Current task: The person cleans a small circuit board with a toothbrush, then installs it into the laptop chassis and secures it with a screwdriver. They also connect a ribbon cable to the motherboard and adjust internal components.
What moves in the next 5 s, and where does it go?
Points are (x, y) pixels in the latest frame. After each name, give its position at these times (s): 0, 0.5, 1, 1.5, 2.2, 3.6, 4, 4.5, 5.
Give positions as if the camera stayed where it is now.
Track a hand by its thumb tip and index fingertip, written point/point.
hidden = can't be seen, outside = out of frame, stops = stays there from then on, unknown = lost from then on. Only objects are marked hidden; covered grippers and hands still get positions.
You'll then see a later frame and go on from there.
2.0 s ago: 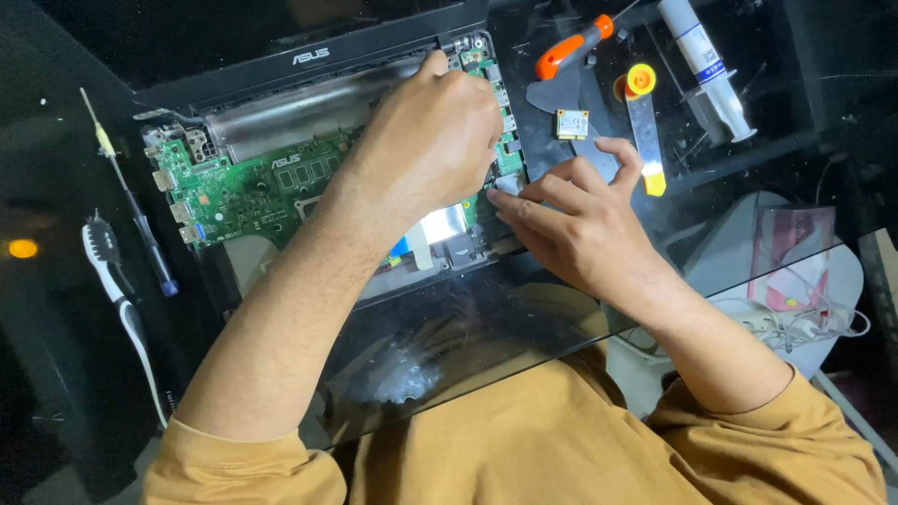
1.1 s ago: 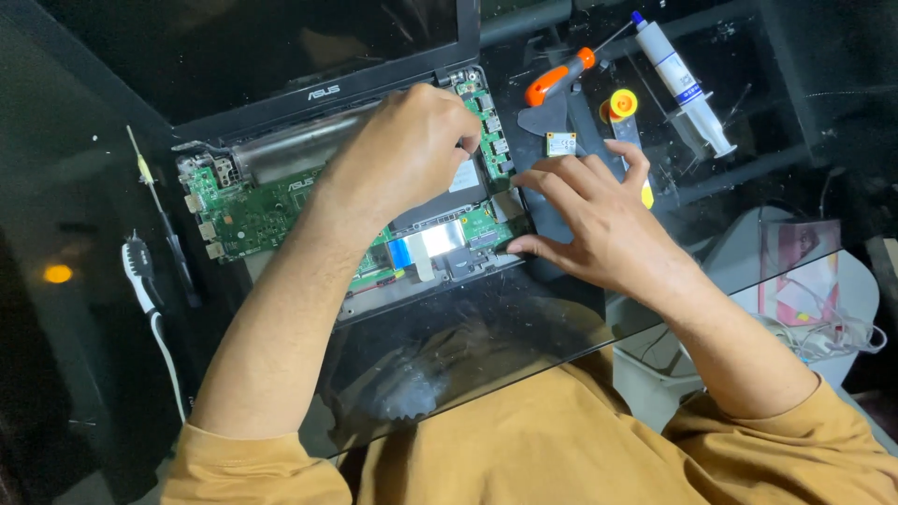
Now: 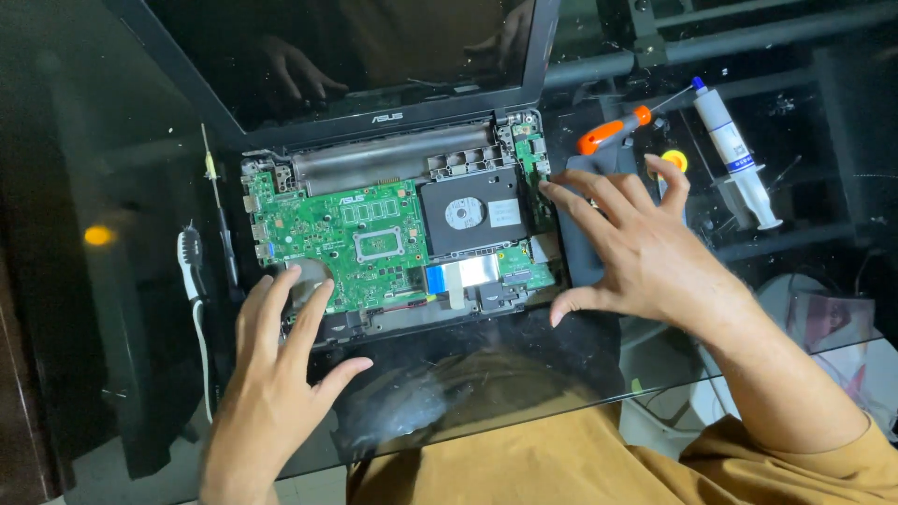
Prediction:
left hand: (370, 369)/(333, 287) (373, 355)/(332, 285) (375, 355)/(334, 284) (374, 356)/(336, 286) (425, 169)/(474, 149) (425, 166)/(490, 142) (430, 160)/(493, 142) (451, 171)/(493, 140) (451, 170)/(502, 141)
right hand: (545, 325)/(549, 182) (526, 277)/(521, 166) (505, 260)/(514, 151) (498, 264)/(513, 153) (498, 252)/(515, 154) (502, 238)/(517, 151) (504, 227)/(551, 146) (523, 211)/(568, 149) (513, 241)/(515, 160)

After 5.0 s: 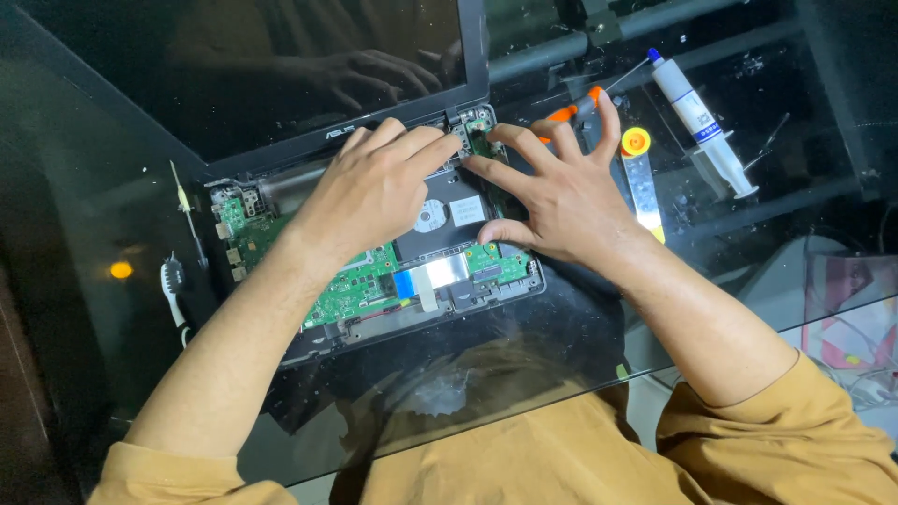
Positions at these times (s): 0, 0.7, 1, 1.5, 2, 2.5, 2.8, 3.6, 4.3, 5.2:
left hand: (409, 176)/(456, 141) (408, 179)/(452, 139) (406, 181)/(450, 137) (337, 279)/(349, 228) (367, 329)/(342, 269) (367, 331)/(343, 270) (368, 333)/(342, 270) (434, 127)/(433, 123) (453, 145)/(442, 142) (437, 132)/(446, 135)
right hand: (471, 239)/(469, 158) (465, 249)/(469, 150) (466, 227)/(477, 143) (536, 156)/(526, 134) (464, 139)/(473, 112) (465, 150)/(468, 125) (467, 152)/(467, 118) (462, 155)/(470, 109) (474, 155)/(471, 112) (471, 154)/(474, 114)

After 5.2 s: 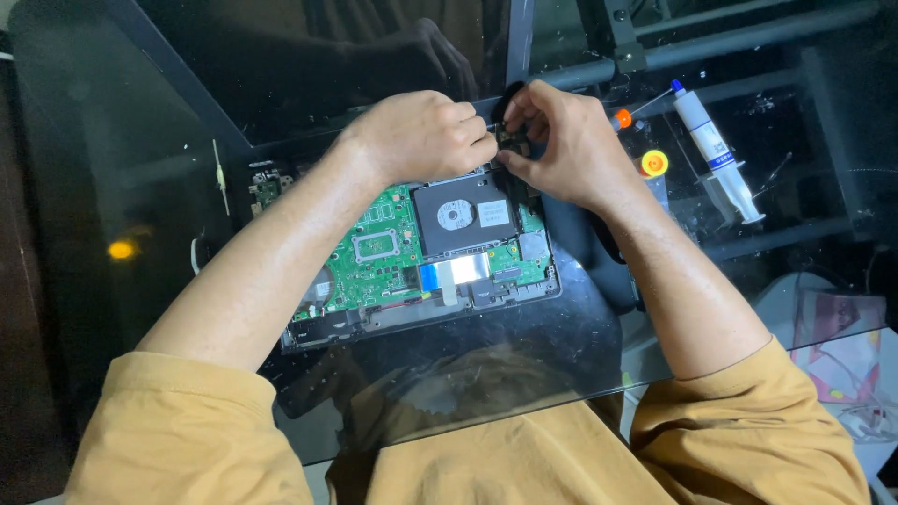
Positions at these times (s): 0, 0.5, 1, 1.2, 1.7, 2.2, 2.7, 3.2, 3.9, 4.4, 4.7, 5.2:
white and black toothbrush: (195, 260) (195, 260) (195, 260) (195, 260) (195, 260) (195, 260) (195, 260) (195, 260) (195, 260) (195, 260) (195, 260) (138, 350)
small circuit board with white label: (589, 204) (589, 204) (589, 204) (589, 204) (589, 204) (589, 204) (589, 204) (589, 204) (587, 211) (595, 203) (589, 206) (618, 209)
left hand: (469, 139)/(477, 142) (455, 158)/(469, 156) (363, 320)/(363, 295) (368, 343)/(349, 293) (371, 333)/(353, 296) (374, 336)/(357, 298) (377, 348)/(353, 302) (369, 341)/(345, 301) (348, 324)/(335, 298) (350, 321)/(338, 298) (348, 321)/(338, 298) (203, 322)/(174, 324)
right hand: (503, 160)/(510, 124) (500, 162)/(510, 125) (501, 160)/(510, 123) (534, 158)/(544, 109) (536, 307)/(539, 263) (624, 241)/(652, 259) (726, 172)/(720, 203) (642, 219)/(625, 192) (582, 230)/(582, 205) (588, 222)/(625, 192) (580, 229)/(613, 187) (603, 207)/(613, 208)

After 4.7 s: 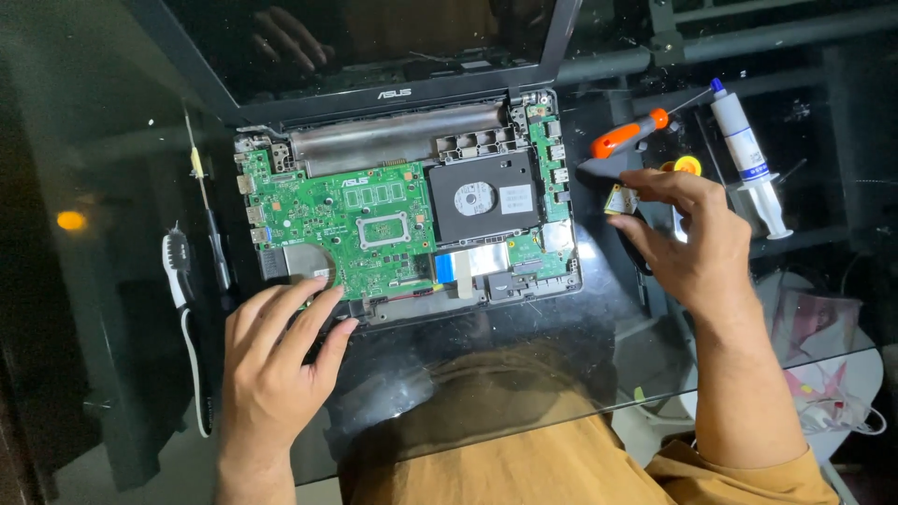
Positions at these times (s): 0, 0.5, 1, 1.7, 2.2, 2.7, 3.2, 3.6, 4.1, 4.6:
white and black toothbrush: (187, 325) (156, 338) (146, 354) (366, 387) (394, 371) (395, 373) (378, 377) (377, 365) (368, 391) (375, 367)
small circuit board with white label: (622, 201) (646, 207) (655, 191) (479, 287) (479, 305) (482, 298) (484, 291) (493, 284) (446, 345) (445, 336)
left hand: (350, 318)/(340, 292) (178, 316)/(142, 318) (191, 338)/(166, 343) (362, 389)/(376, 351) (385, 373)/(398, 342) (385, 380)/(398, 344) (368, 383)/(379, 350) (364, 375)/(381, 340) (436, 388)/(437, 358) (429, 365)/(427, 360)
right hand: (609, 225)/(657, 181) (634, 202)/(645, 203) (649, 195)/(666, 181) (482, 300)/(480, 273) (471, 319)/(466, 302) (481, 312)/(477, 288) (489, 303)/(490, 275) (500, 295)/(496, 266) (464, 361)/(460, 354) (461, 337)/(476, 276)

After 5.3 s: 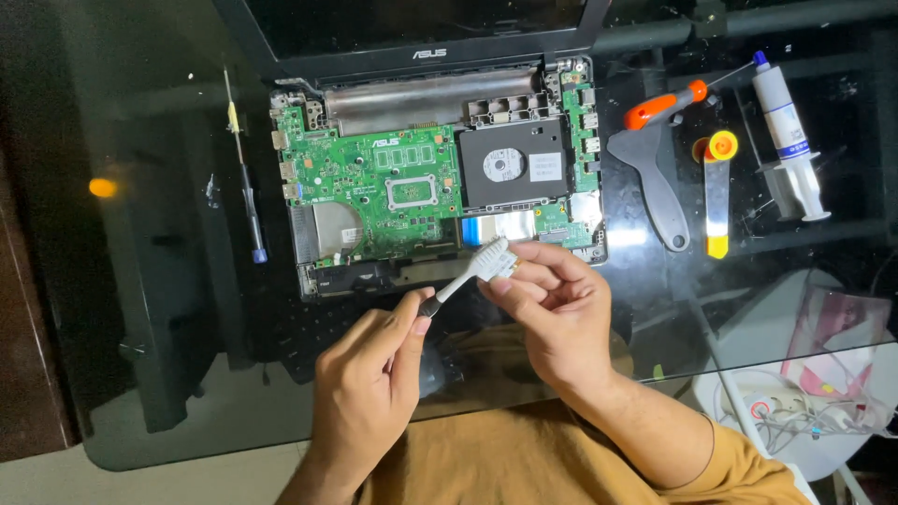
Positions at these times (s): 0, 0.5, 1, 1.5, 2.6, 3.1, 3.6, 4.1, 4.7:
white and black toothbrush: (431, 304) (424, 308) (393, 318) (416, 327) (342, 328) (383, 345) (388, 346) (377, 330) (400, 350)
small circuit board with white label: (501, 267) (542, 254) (497, 280) (483, 312) (495, 297) (483, 300) stops
left hand: (420, 323)/(425, 297) (411, 327)/(419, 296) (377, 332)/(390, 298) (398, 334)/(410, 309) (324, 338)/(338, 311) (366, 351)/(382, 328) (369, 350)/(387, 330) (358, 336)/(375, 317) (379, 354)/(394, 332)
right hand: (499, 285)/(511, 253) (545, 264)/(557, 234) (502, 287)/(519, 251) (484, 316)/(529, 260) (501, 303)/(545, 265) (488, 310)/(515, 282) (489, 311)/(486, 287) (495, 312)/(496, 286) (496, 319)/(492, 287)

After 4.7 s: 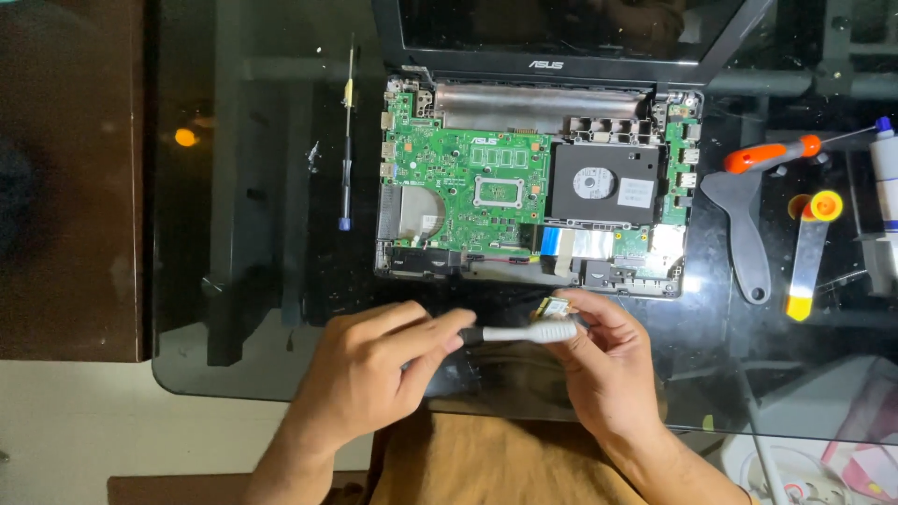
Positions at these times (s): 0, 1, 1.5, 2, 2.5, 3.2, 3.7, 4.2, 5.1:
white and black toothbrush: (473, 335) (471, 324) (472, 334) (486, 337) (480, 328) (484, 334) (492, 347) (494, 344) (500, 329)
small circuit board with white label: (553, 310) (572, 324) (539, 352) (567, 309) (572, 312) (571, 319) (572, 321) (577, 319) (715, 295)
left hand: (453, 335)/(471, 317) (443, 319)/(471, 308) (447, 331)/(475, 316) (458, 328)/(486, 319) (458, 328)/(481, 315) (464, 339)/(484, 321) (471, 348)/(490, 332) (476, 347)/(495, 330) (470, 328)/(511, 321)
right hand: (560, 329)/(561, 297) (567, 334)/(611, 283) (539, 364)/(573, 308) (575, 312)/(574, 292) (579, 322)/(607, 281) (575, 332)/(614, 296) (578, 322)/(615, 297) (587, 319)/(624, 299) (702, 306)/(715, 280)

